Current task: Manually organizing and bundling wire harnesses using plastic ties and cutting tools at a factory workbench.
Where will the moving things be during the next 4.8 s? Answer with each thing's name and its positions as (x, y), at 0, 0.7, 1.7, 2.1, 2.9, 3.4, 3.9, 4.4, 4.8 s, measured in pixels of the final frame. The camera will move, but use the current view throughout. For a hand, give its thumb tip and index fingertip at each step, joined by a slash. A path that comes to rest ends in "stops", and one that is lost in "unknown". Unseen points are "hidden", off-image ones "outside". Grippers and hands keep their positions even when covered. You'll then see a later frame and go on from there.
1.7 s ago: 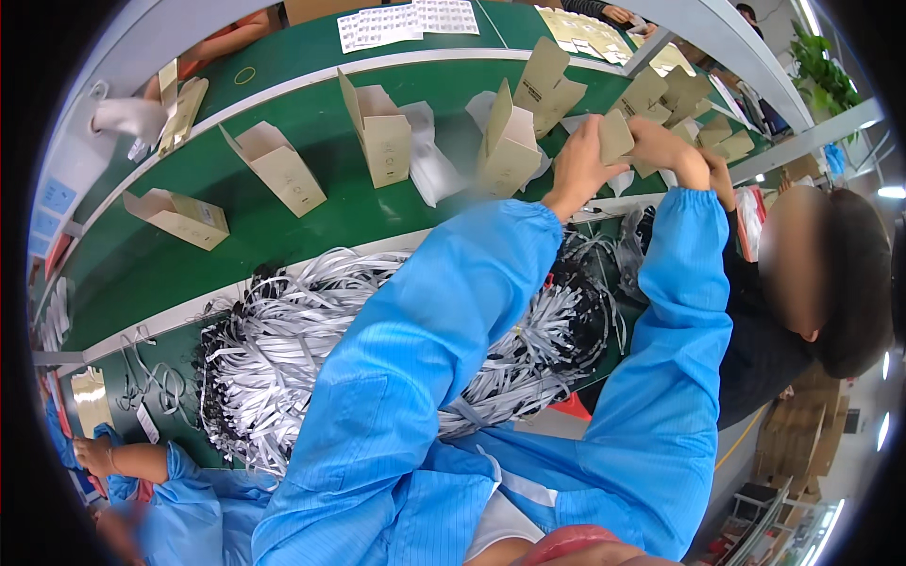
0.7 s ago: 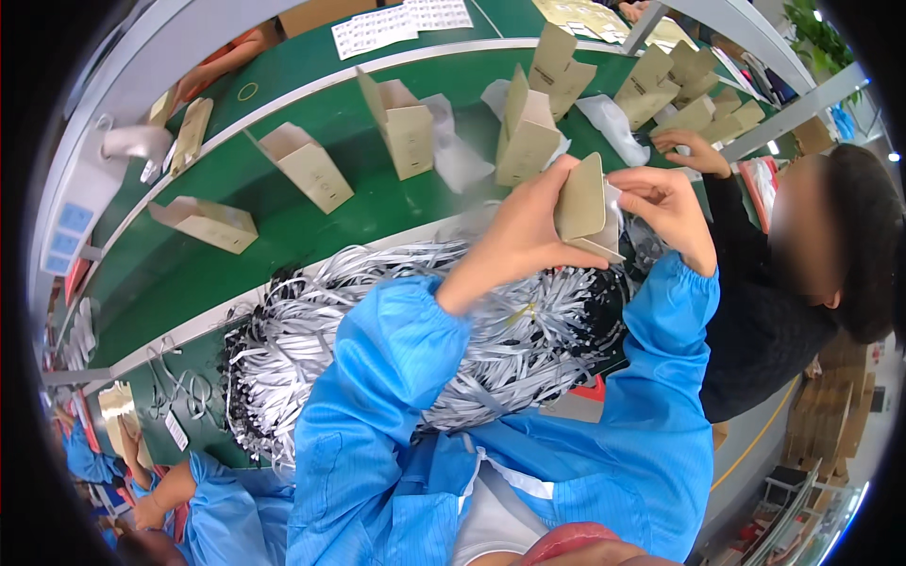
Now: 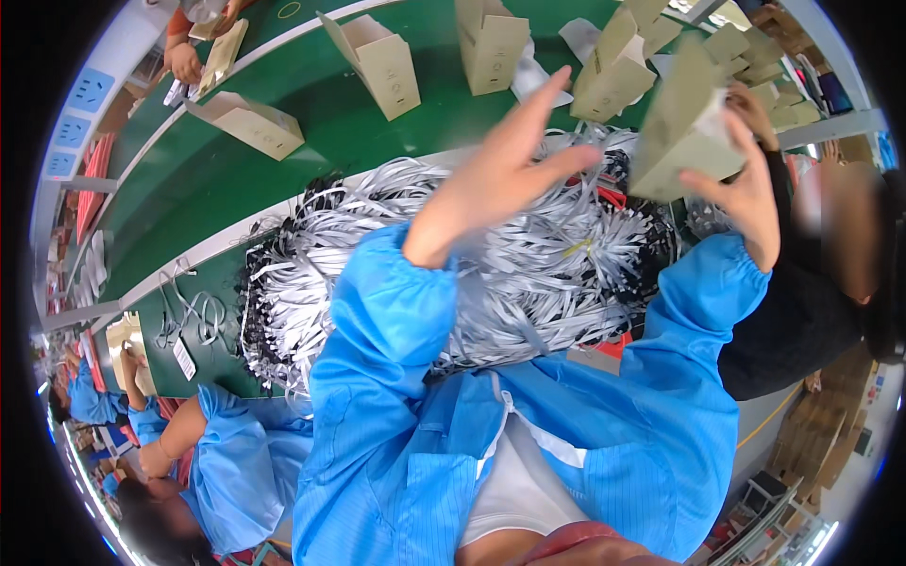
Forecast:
open tan carton: (682, 127) (718, 72) stops
gray lanyard strap: hidden hidden (562, 134) (612, 142) hidden hidden hidden hidden hidden
gray lanyard strap: hidden hidden hidden hidden hidden hidden (354, 67) (589, 114) (533, 117)
left hand: (586, 165)/(570, 78) (520, 172)/(527, 158) (573, 164)/(572, 183) (603, 147)/(608, 156) (515, 146)/(512, 139) (506, 134)/(502, 127) (195, 68)/(213, 59) (551, 147)/(558, 150) (526, 93)/(528, 97)
right hand: (682, 177)/(704, 107) (708, 107)/(726, 83) (606, 85)/(590, 97) (642, 92)/(614, 116) (696, 46)/(686, 55) (634, 70)/(639, 61) (555, 116)/(546, 157) outside (526, 72)/(499, 100)

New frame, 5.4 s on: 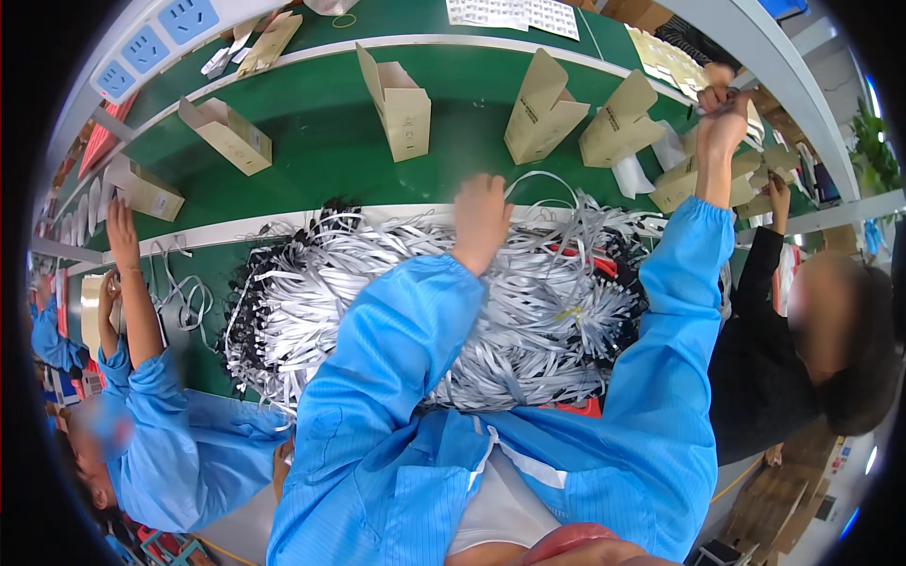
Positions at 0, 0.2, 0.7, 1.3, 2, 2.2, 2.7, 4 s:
gray lanyard strap: (722, 103) (676, 94) hidden hidden hidden hidden hidden hidden
gray lanyard strap: hidden hidden hidden hidden (576, 146) (535, 155) (499, 160) (669, 97)
left hand: (507, 202)/(505, 186) (503, 204)/(504, 196) (515, 192)/(515, 191) (545, 237)/(551, 226) (521, 161)/(541, 162) (500, 146)/(517, 139) (475, 138)/(487, 132) (515, 203)/(503, 204)
right hand: (734, 83)/(725, 93) (703, 75)/(695, 80) (658, 113)/(654, 108) (522, 297)/(479, 254) (648, 60)/(593, 82) (535, 120)/(518, 152) (491, 169)/(490, 190) (667, 81)/(666, 89)

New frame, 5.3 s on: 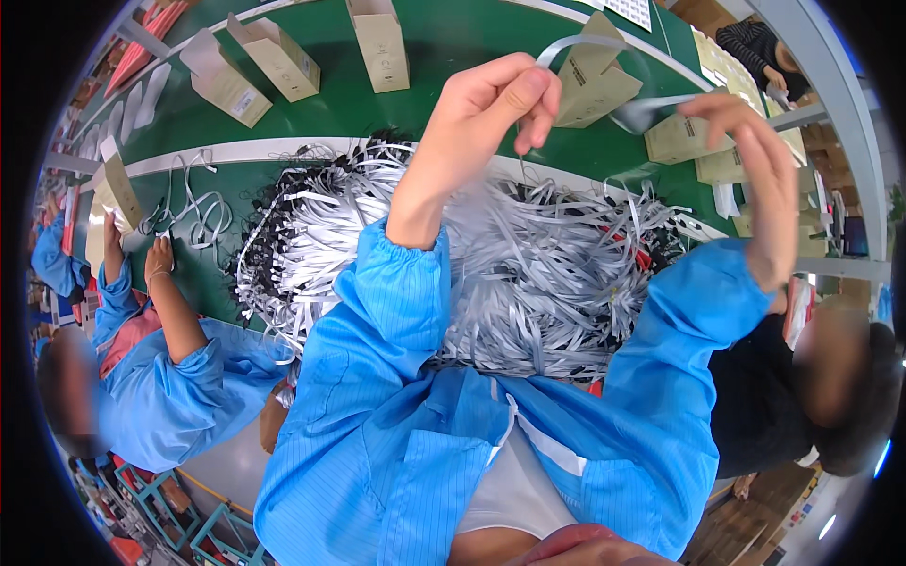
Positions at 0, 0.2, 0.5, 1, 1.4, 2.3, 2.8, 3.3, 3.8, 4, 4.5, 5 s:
gray lanyard strap: (602, 64) (589, 118) (419, 93) (547, 98) (489, 101) (703, 71) hidden hidden hidden hidden hidden hidden
gray lanyard strap: hidden hidden hidden hidden hidden hidden (607, 144) (415, 82) (635, 119) (588, 89) (580, 47) hidden
left hand: (554, 92)/(562, 120) (575, 114)/(576, 138) (308, 63)/(323, 76) (539, 120)/(538, 143) (454, 40)/(507, 58) (541, 196)/(542, 179) (578, 138)/(591, 132) (296, 66)/(312, 44) (623, 173)/(644, 184) (583, 113)/(591, 131) (529, 98)/(523, 107) (487, 211)/(496, 198)
right hand: (736, 125)/(718, 123) (527, 156)/(524, 120) (553, 114)/(543, 146) (610, 67)/(592, 86) (551, 110)/(549, 90) (729, 63)/(734, 58) (746, 88)/(721, 50) (590, 132)/(593, 172) (718, 10)/(685, 29) (616, 46)/(618, 76) outside outside

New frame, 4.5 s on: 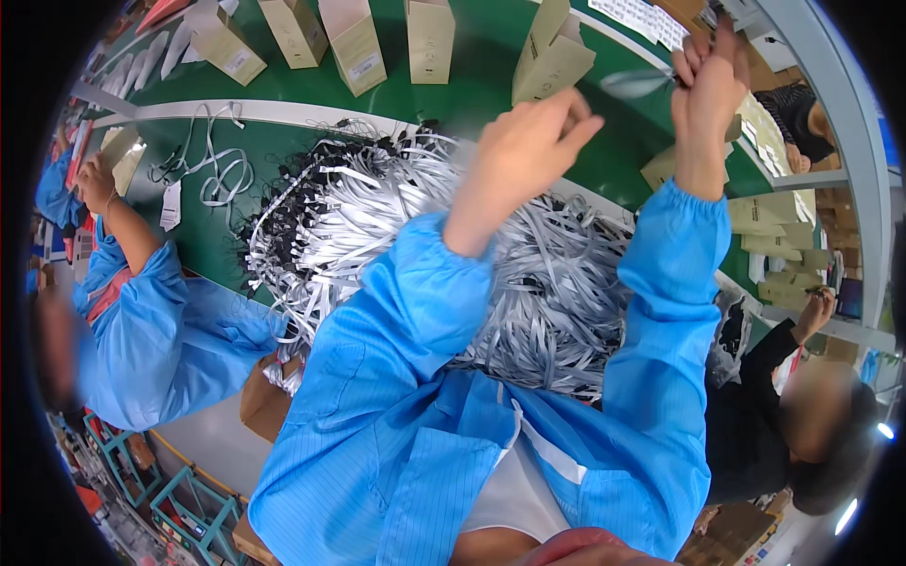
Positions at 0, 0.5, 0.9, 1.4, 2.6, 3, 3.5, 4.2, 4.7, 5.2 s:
gray lanyard strap: hidden hidden (545, 201) (594, 169) (529, 82) (548, 91) (515, 17) hidden hidden hidden
gray lanyard strap: hidden hidden hidden hidden hidden hidden hidden (464, 86) (659, 115) (554, 68)
left hand: (589, 122)/(579, 129) (516, 221)/(527, 209) (537, 214)/(538, 196) (580, 187)/(575, 179) (508, 38)/(559, 61) (498, 40)/(552, 73) (562, 199)/(556, 193) (390, 36)/(407, 15) (620, 147)/(618, 171) (533, 44)/(542, 69)
right hand: (717, 36)/(701, 39) (586, 1)/(571, 7) (646, 23)/(618, 13) (592, 152)/(548, 136) (569, 92)/(574, 66) (566, 47)/(555, 24) (524, 1)/outside (592, 156)/(562, 178) (757, 32)/(708, 32) (564, 18)/(546, 37)

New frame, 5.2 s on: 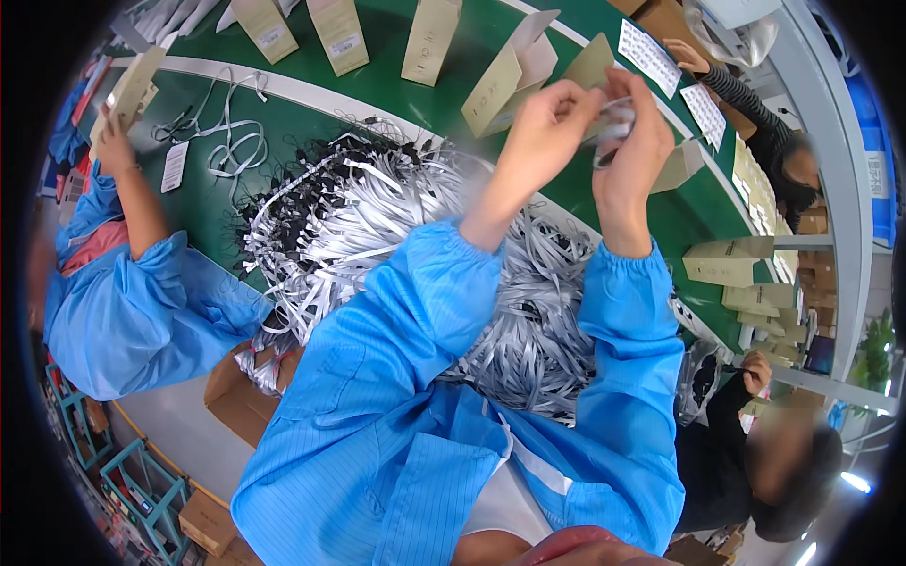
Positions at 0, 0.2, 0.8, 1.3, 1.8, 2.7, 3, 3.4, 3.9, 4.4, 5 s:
open tan carton with label: (507, 79) (507, 79) (538, 65) (536, 79) (563, 89) hidden hidden hidden hidden hidden hidden
red utility knife: hidden hidden hidden hidden hidden (646, 322) (644, 324) (670, 385) (631, 406) (627, 375) (626, 375)
yellow bundle tie: hidden hidden hidden hidden hidden (638, 359) (624, 354) (630, 355) (614, 356) (602, 351) (600, 352)
gray lanyard strap: (612, 120) (613, 94) (595, 41) (552, 64) hidden hidden hidden hidden hidden hidden hidden
left hand: (599, 93)/(599, 117) (585, 100)/(573, 105) (552, 117)/(517, 53) (554, 116)/(520, 69) (573, 130)/(537, 79) (615, 341)/(628, 324) (601, 345)/(606, 336) (613, 342)/(624, 338) (595, 349)/(605, 343) (589, 356)/(594, 349) (581, 360)/(594, 358)
right hand: (635, 79)/(613, 90) (662, 30)/(648, 51) outside/(664, 13) (567, 33)/(548, 54) (602, 99)/(596, 77) (655, 344)/(664, 338) (641, 333)/(654, 315) (653, 402)/(660, 389) (633, 405)/(618, 400) (623, 381)/(626, 398) (623, 385)/(635, 397)

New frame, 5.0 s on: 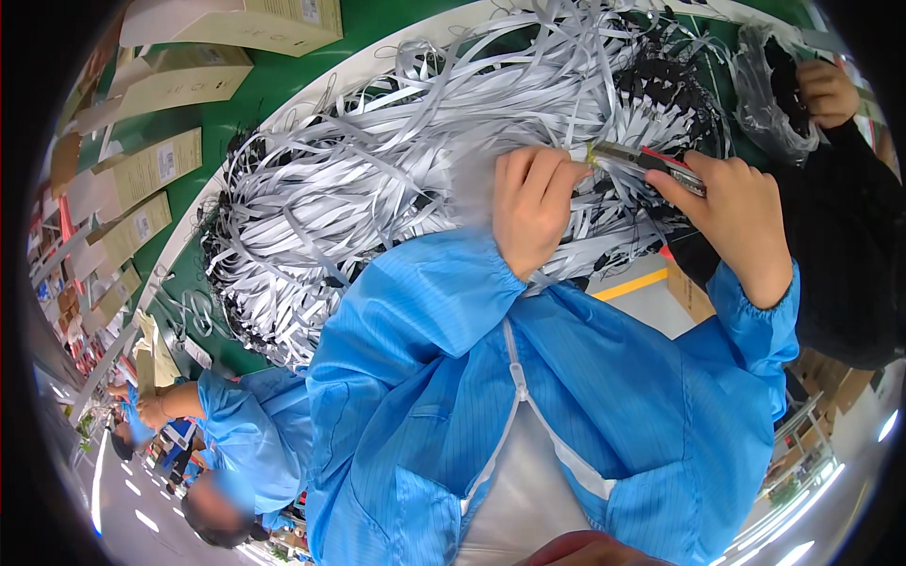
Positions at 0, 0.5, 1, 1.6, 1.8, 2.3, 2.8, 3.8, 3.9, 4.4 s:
red utility knife: (655, 163) (643, 158) (644, 165) (672, 189) (765, 195) (752, 200) (734, 62) hidden hidden hidden
yellow bundle tie: (587, 154) (582, 153) (584, 154) (598, 150) (596, 139) (603, 180) hidden hidden hidden hidden
left hand: (577, 178)/(585, 168) (582, 177)/(587, 170) (587, 181)/(590, 171) (576, 162)/(575, 154) (581, 159)/(579, 152) (581, 188)/(568, 172) (577, 166)/(569, 114) (615, 127)/(610, 116) (613, 113)/(605, 98) (415, 208)/(428, 191)
right hand: (663, 180)/(700, 182) (649, 161)/(676, 174) (640, 146)/(672, 185) (678, 160)/(701, 208) (769, 161)/(755, 215) (770, 164)/(736, 209) (650, 49)/(666, 44) unknown

